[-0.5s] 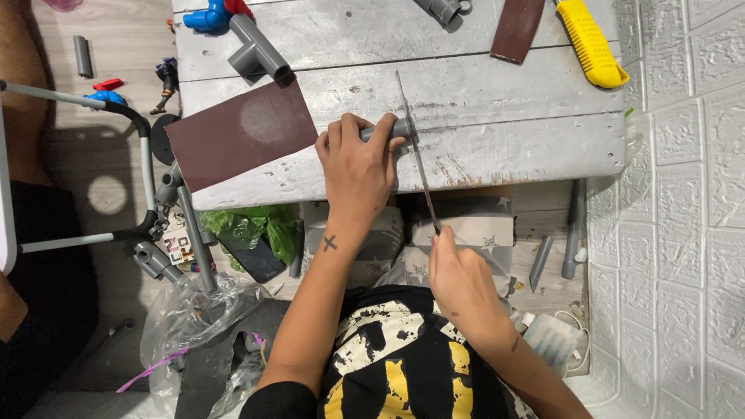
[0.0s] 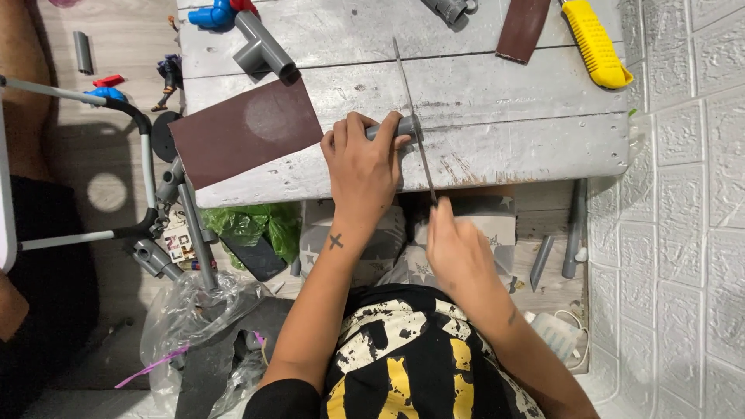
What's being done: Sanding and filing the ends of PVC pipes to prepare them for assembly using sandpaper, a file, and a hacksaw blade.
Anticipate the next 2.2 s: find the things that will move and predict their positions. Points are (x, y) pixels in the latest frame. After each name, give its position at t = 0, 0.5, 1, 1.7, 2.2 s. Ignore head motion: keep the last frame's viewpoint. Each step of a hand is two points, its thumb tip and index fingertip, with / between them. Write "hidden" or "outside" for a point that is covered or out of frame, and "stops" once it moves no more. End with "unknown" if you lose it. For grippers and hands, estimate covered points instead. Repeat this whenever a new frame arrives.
thin metal hacksaw blade: (416, 123) (411, 95) (417, 119) (415, 113) (427, 153)
right hand: (434, 213)/(440, 207) (428, 188)/(436, 182) (439, 206)/(444, 201) (435, 199)/(443, 191) (449, 233)/(452, 227)

